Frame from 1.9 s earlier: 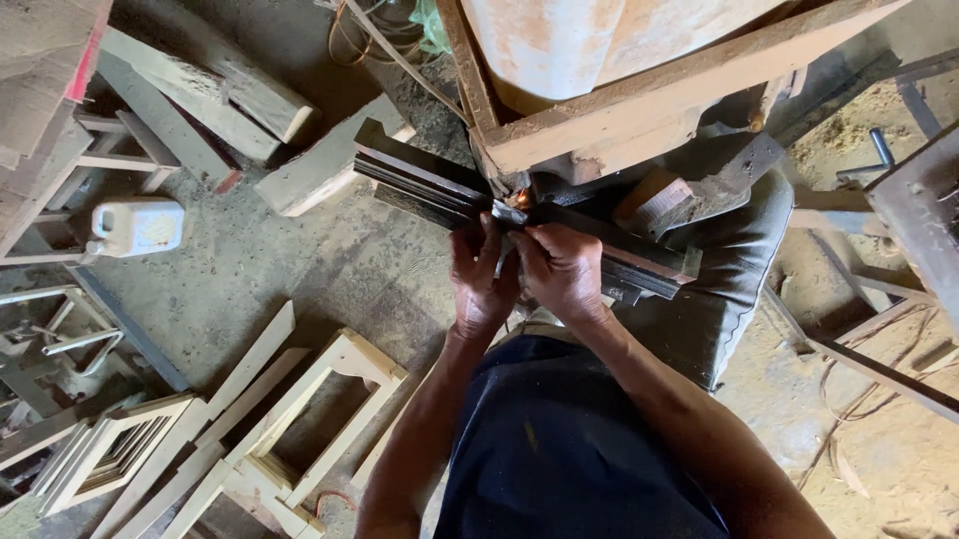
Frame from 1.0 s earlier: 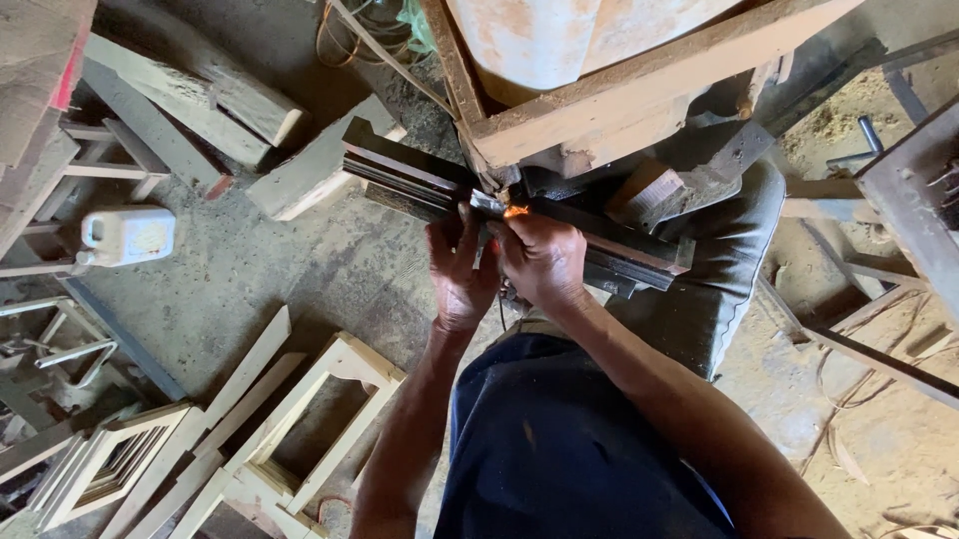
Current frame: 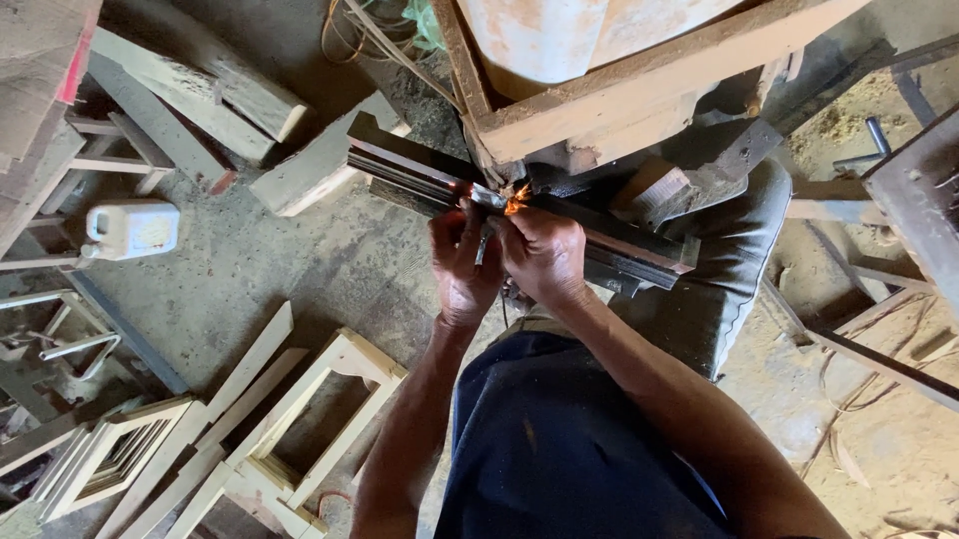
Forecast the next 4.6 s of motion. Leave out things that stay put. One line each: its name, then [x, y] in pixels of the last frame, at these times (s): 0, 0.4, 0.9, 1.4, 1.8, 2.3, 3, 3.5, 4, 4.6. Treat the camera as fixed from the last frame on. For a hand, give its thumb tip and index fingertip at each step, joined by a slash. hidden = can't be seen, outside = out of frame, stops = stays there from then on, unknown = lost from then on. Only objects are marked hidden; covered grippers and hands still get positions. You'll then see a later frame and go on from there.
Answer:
small flat steel blade: [485, 205] [484, 204] [482, 204] [485, 206] [486, 207] [494, 211] [499, 215] stops
left hand: [490, 226]/[475, 198] [488, 226]/[467, 197] [485, 222]/[465, 194] [488, 227]/[475, 199] [490, 233]/[477, 201] [494, 231]/[481, 201] [504, 236]/[491, 207] stops
right hand: [505, 215]/[512, 239] [499, 216]/[509, 235] [498, 215]/[505, 237] [501, 218]/[510, 239] [499, 219]/[513, 245] [506, 223]/[510, 240] [514, 230]/[515, 245] stops

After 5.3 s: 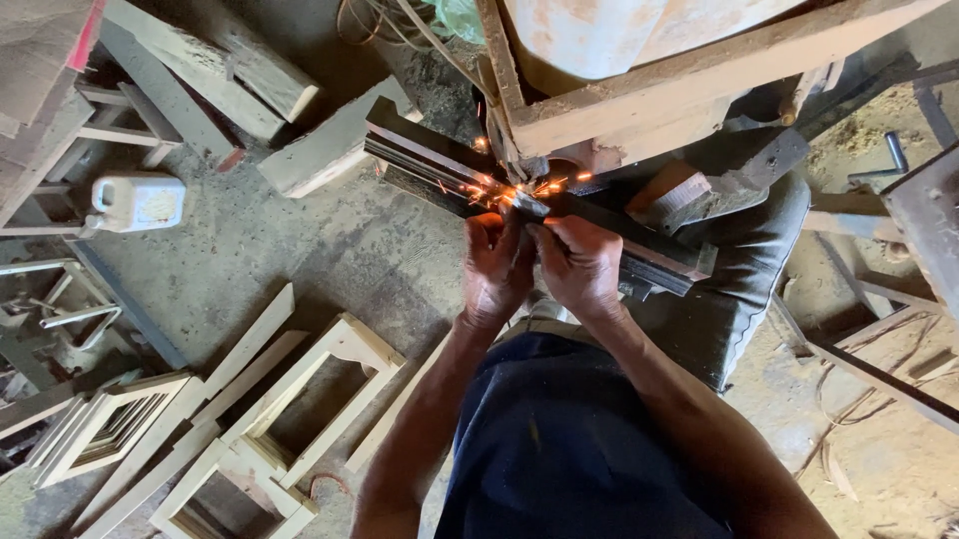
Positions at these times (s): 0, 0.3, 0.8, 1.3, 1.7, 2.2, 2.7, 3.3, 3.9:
small flat steel blade: [527, 211] [524, 209] [518, 206] [515, 203] [531, 211] [513, 204] [538, 243] [561, 370] [565, 376]
left hand: [528, 234]/[511, 200] [525, 233]/[511, 201] [528, 230]/[511, 198] [524, 231]/[505, 200] [533, 232]/[519, 203] [525, 228]/[504, 197] [536, 250]/[529, 220] [529, 407]/[564, 382] [527, 412]/[568, 385]
right hand: [537, 225]/[538, 233] [537, 223]/[537, 233] [533, 221]/[534, 241] [533, 218]/[537, 238] [542, 225]/[542, 238] [525, 212]/[529, 229] [550, 259]/[557, 271] [553, 401]/[568, 388] [557, 391]/[571, 388]

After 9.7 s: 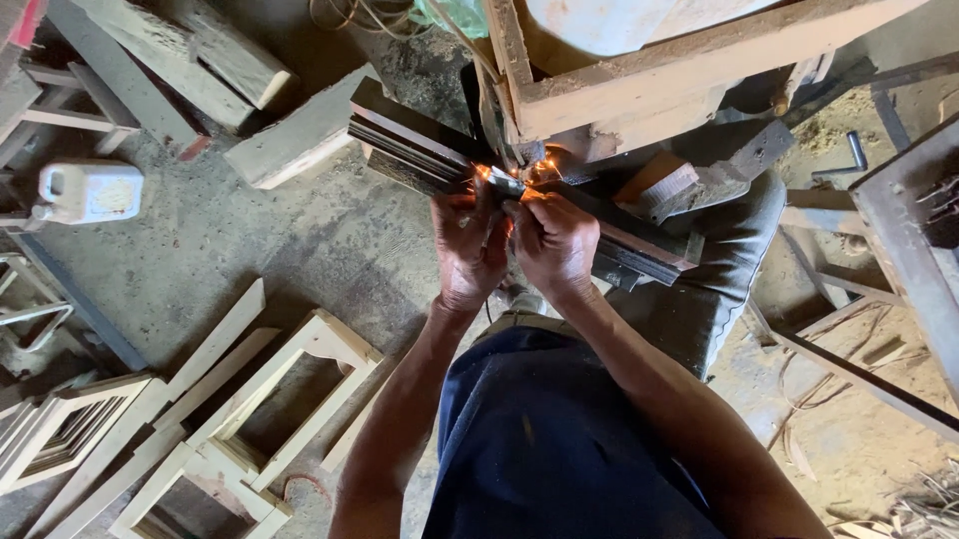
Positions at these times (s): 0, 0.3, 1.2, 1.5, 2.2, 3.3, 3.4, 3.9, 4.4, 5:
small flat steel blade: [502, 189] [502, 187] [503, 189] [502, 184] [491, 289] [539, 355] [543, 346] [516, 229] [501, 195] [501, 189]
left hand: [501, 209]/[483, 175] [504, 210]/[484, 178] [502, 207]/[484, 174] [501, 206]/[484, 173] [506, 317]/[508, 281] [495, 392]/[520, 384] [492, 390]/[542, 376] [518, 257]/[508, 217] [503, 213]/[480, 181] [505, 209]/[479, 177]
right hand: [522, 202]/[519, 221] [518, 198]/[522, 222] [528, 199]/[527, 226] [523, 194]/[525, 222] [506, 317]/[504, 320] [528, 392]/[530, 378] [526, 381]/[530, 366] [520, 268]/[519, 263] [515, 207]/[517, 213] [515, 203]/[516, 208]

